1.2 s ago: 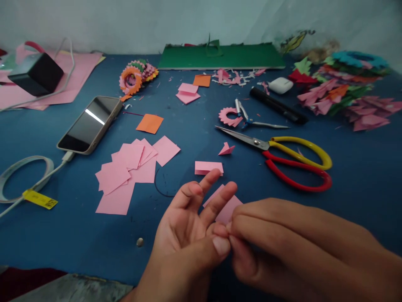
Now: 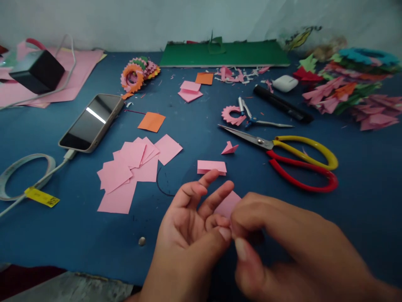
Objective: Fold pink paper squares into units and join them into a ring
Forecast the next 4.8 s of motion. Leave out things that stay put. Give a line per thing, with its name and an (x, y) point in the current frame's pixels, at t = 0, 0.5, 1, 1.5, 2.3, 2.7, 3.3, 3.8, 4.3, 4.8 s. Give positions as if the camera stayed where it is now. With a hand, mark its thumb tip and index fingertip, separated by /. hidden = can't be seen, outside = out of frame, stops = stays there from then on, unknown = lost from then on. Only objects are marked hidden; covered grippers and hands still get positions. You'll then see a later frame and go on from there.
left hand: (241, 229)/(207, 193) (211, 252)/(189, 185) (207, 264)/(185, 186) (215, 258)/(192, 186) (218, 240)/(200, 186) (225, 251)/(205, 188) (228, 256)/(213, 191) (240, 252)/(211, 210) (204, 223)/(216, 242) (232, 217)/(239, 220)
right hand: (244, 233)/(234, 244) (216, 223)/(216, 236) (217, 243)/(239, 252) (222, 237)/(221, 240) (230, 249)/(219, 244) (230, 230)/(228, 251) (232, 231)/(229, 253) (233, 210)/(238, 231) (236, 212)/(254, 214) (231, 231)/(236, 222)

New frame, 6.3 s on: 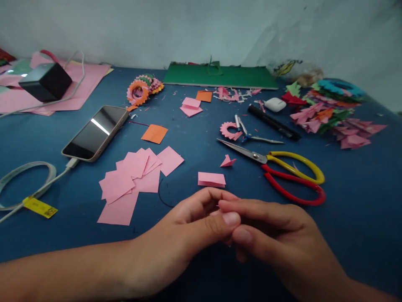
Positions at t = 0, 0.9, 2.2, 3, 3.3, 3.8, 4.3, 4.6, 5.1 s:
left hand: (243, 212)/(251, 209) (243, 225)/(248, 208) (236, 226)/(250, 212) (236, 241)/(256, 232) (236, 249)/(259, 241) (246, 234)/(263, 214) (247, 231)/(265, 216) (245, 231)/(261, 219) (242, 234)/(263, 222)
right hand: (222, 234)/(220, 207) (225, 230)/(220, 219) (228, 227)/(217, 226) (239, 232)/(259, 238) (239, 238)/(261, 246) (242, 226)/(235, 287) (227, 216)/outside (221, 213)/outside (215, 220)/outside

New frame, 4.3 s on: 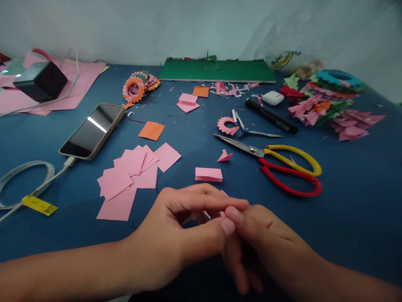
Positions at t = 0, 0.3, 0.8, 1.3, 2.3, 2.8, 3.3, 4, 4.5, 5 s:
left hand: (239, 221)/(256, 206) (238, 221)/(253, 209) (235, 225)/(254, 211) (233, 230)/(252, 221) (238, 240)/(251, 230) (236, 235)/(247, 229) (234, 233)/(233, 236) (234, 239)/(231, 246) (236, 242)/(240, 247) (235, 241)/(240, 246)
right hand: (220, 207)/(247, 299) (215, 205)/outside (212, 214)/outside (217, 218)/outside (216, 232)/outside (221, 230)/outside (220, 229)/outside (220, 233)/outside (221, 231)/outside (223, 258)/outside

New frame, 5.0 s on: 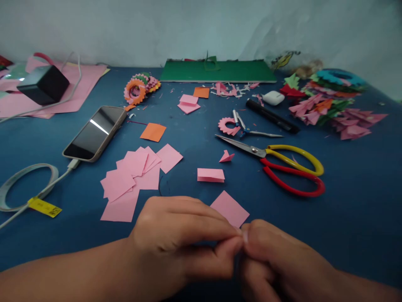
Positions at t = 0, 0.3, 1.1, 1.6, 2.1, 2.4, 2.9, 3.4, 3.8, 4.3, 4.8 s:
left hand: (239, 242)/(244, 246) (244, 246)/(247, 244) (240, 241)/(253, 248) (235, 241)/(252, 234) (246, 264)/(259, 243) (251, 268)/(261, 248) (254, 273)/(258, 252) (250, 270)/(253, 251) (252, 275)/(253, 255) (255, 281)/(252, 258) (229, 273)/(245, 261)
right hand: (227, 259)/outside (228, 228)/outside (228, 234)/outside (229, 221)/outside (246, 245)/(252, 256) (242, 255)/(250, 262) (235, 245)/(254, 267) (239, 245)/(255, 260) (248, 246)/(259, 261) (240, 253)/(253, 258) (235, 233)/(247, 266)

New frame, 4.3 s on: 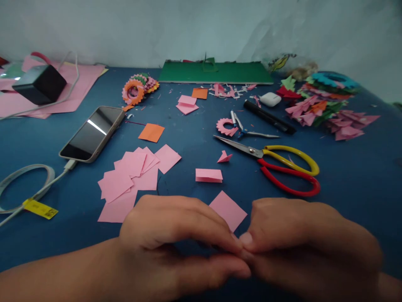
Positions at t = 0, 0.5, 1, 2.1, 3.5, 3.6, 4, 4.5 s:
left hand: (253, 279)/(249, 257) (227, 272)/(243, 259) (220, 262)/(239, 261) (241, 273)/(237, 273) (226, 206)/(230, 187) (223, 205)/(226, 188) (217, 212)/(221, 200) (215, 214)/(221, 198)
right hand: (238, 252)/(250, 257) (233, 232)/(245, 265) (230, 238)/(246, 266) (230, 246)/(268, 289) (231, 212)/(214, 199) (227, 213)/(209, 200) (227, 221)/(204, 209) unknown

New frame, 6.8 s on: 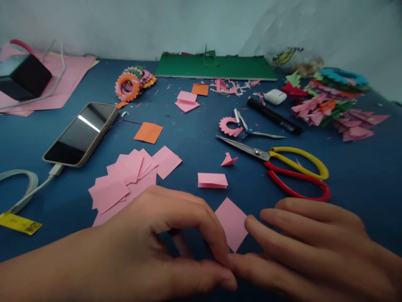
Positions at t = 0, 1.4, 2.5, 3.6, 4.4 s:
left hand: (226, 286)/(231, 276) (230, 286)/(218, 283) outside/(249, 294) (222, 227)/(228, 217) (222, 252)/(228, 242)
right hand: (255, 258)/(218, 257) (242, 256)/(214, 258) (245, 295)/(232, 263) unknown

